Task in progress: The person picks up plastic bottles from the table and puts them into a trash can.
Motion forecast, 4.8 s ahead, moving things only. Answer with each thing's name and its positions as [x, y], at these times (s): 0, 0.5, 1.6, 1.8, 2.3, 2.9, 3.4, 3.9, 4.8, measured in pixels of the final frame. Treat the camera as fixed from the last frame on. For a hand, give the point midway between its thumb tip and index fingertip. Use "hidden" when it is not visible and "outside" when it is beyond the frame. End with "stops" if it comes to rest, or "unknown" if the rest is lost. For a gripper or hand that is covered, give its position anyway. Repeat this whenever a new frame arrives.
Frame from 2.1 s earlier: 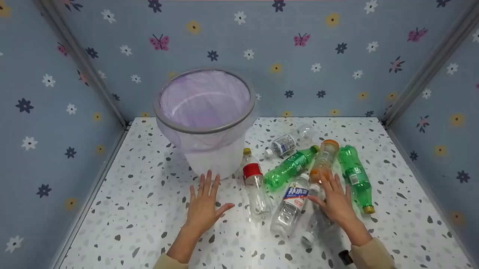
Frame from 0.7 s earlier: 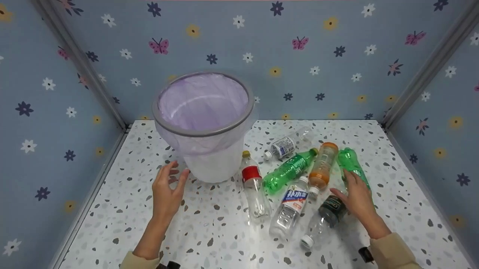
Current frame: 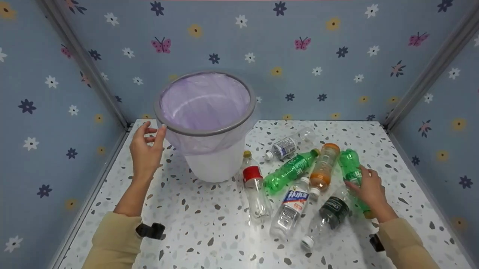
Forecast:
green bottle with yellow cap: [356, 179] [356, 180] [357, 180] [359, 181] [363, 176] [353, 157] [333, 134] [312, 109] [254, 87]
left hand: [152, 122] [150, 101] [153, 99] stops
right hand: [347, 170] [353, 172] [354, 177] [356, 178] [361, 171] [352, 153] [332, 129] [311, 107] [255, 85]

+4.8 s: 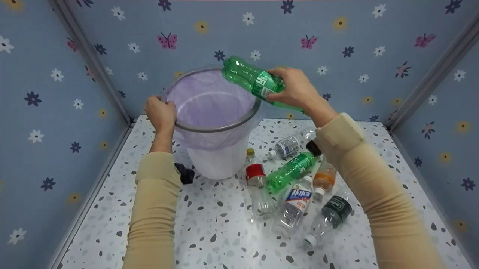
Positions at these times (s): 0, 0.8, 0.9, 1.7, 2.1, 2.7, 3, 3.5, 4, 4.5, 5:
green bottle with yellow cap: [262, 84] [222, 89] [218, 91] [196, 123] stops
right hand: [262, 82] [220, 87] [217, 89] [219, 90] [231, 93] [259, 112] [274, 123] [299, 138] [323, 155] [336, 173] [342, 187]

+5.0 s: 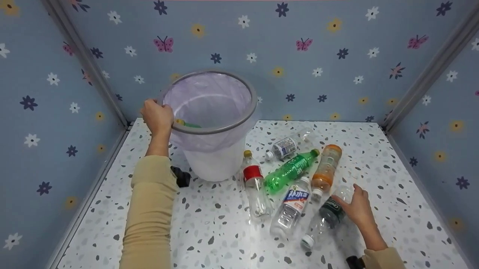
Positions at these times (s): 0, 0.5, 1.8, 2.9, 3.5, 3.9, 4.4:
clear bottle with dark green label: [328, 217] [328, 215] [332, 216] [323, 191] [313, 171] [304, 154] [291, 132]
right hand: [338, 187] [342, 196] [342, 202] [333, 173] [324, 152] [315, 136] [304, 114]

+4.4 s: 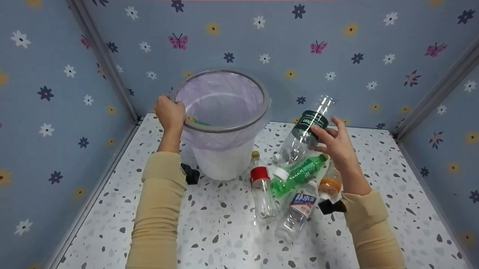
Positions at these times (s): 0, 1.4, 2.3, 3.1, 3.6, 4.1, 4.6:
clear bottle with dark green label: [304, 135] [269, 69] [251, 85] hidden hidden hidden hidden
right hand: [317, 118] [282, 54] [250, 74] [246, 92] [258, 101] [278, 121] [291, 146]

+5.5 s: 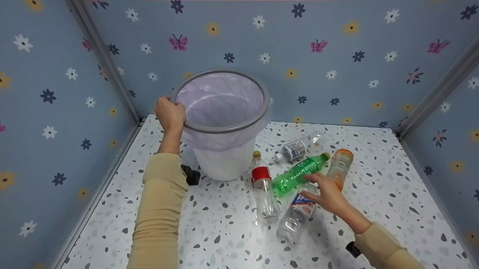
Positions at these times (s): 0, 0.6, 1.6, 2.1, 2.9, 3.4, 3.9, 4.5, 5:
clear bottle with blue and white label: [298, 212] [298, 212] [298, 213] [297, 212] [298, 212] [302, 213] [303, 208] [302, 195] [300, 177]
right hand: [296, 182] [302, 193] [303, 190] [300, 194] [302, 190] [304, 193] [304, 191] [307, 178] [309, 161]

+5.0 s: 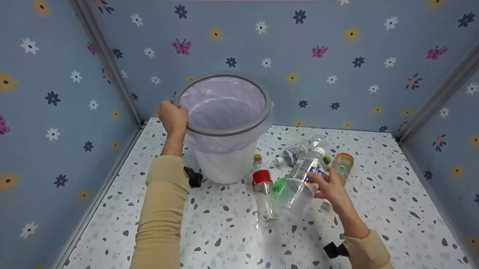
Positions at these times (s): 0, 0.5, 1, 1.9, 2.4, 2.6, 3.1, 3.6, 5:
clear bottle with blue and white label: [302, 180] [296, 159] [289, 138] [271, 89] [250, 77] [245, 78] [231, 87] [221, 100] [233, 121]
right hand: [310, 165] [305, 145] [300, 124] [279, 74] [257, 65] [250, 65] [230, 76] [221, 85] [265, 109]

